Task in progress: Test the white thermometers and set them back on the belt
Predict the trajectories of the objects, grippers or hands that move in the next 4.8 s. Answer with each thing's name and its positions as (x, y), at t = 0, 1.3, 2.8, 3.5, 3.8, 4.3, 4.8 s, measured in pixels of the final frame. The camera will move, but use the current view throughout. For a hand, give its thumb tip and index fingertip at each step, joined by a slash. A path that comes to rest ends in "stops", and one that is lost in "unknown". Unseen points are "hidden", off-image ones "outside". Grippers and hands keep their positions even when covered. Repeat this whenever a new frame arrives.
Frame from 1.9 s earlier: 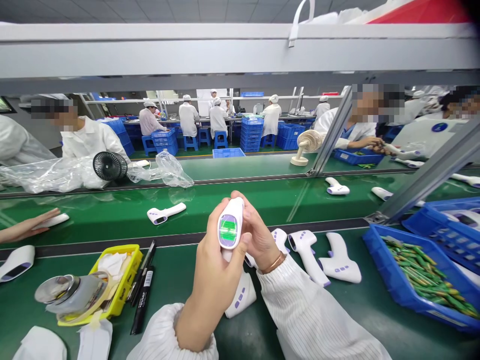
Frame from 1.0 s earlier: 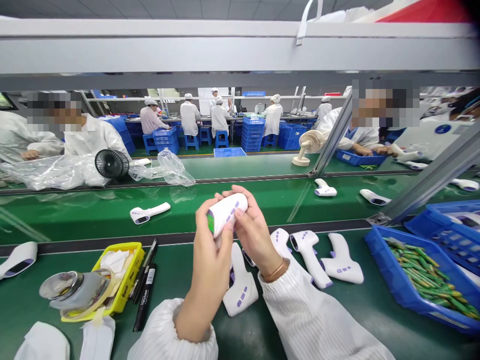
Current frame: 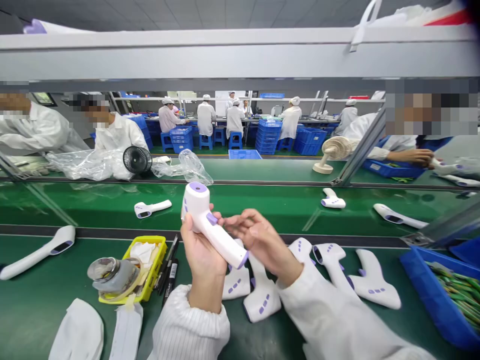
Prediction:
white and purple thermometer: (210, 224) (240, 224) (120, 218) stops
white and purple thermometer: (332, 199) (289, 213) (300, 240) (305, 240) (302, 238) (260, 238) (224, 234)
left hand: (187, 210)/(198, 206) (248, 224)/(234, 204) (298, 248)/(282, 208) (296, 245)/(276, 207) (292, 241)/(275, 207) (216, 207)/(219, 194) (193, 211)/(205, 206)
right hand: (245, 227)/(240, 217) (309, 190)/(296, 192) (295, 214)/(284, 203) (295, 223)/(280, 201) (291, 228)/(276, 201) (248, 261)/(247, 220) (248, 251)/(237, 252)

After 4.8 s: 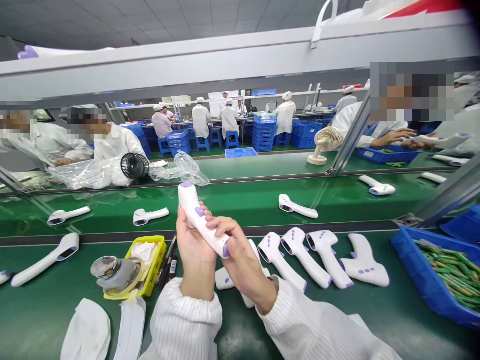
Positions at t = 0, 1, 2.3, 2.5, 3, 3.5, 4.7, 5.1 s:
white and purple thermometer: (200, 218) (195, 215) (127, 204) stops
white and purple thermometer: (297, 207) (260, 186) (255, 209) (259, 211) (265, 215) (260, 212) (206, 214) (192, 216)
left hand: (184, 206)/(195, 201) (180, 203)/(183, 191) (264, 221)/(253, 198) (269, 224)/(249, 193) (276, 227)/(259, 196) (271, 223)/(258, 199) (197, 208)/(207, 202) unknown
right hand: (229, 235)/(219, 236) (257, 192)/(255, 184) (269, 195)/(258, 183) (272, 194)/(261, 184) (276, 197)/(267, 191) (271, 201)/(263, 189) (219, 257)/(205, 249) (222, 236)/(228, 235)

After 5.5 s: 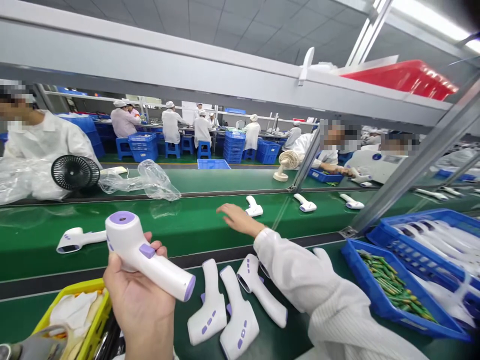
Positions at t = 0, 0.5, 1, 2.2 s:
white and purple thermometer: (144, 254) (179, 254) (211, 252) (185, 255)
white and purple thermometer: (253, 207) (237, 212) (274, 245) (294, 287)
left hand: (117, 251)/(131, 235) (159, 238)/(168, 227) (217, 241)/(203, 226) (266, 264)/(245, 227)
right hand: (222, 220)/(216, 218) (235, 206)/(234, 204) (267, 209)/(263, 211) (258, 231)/(249, 220)

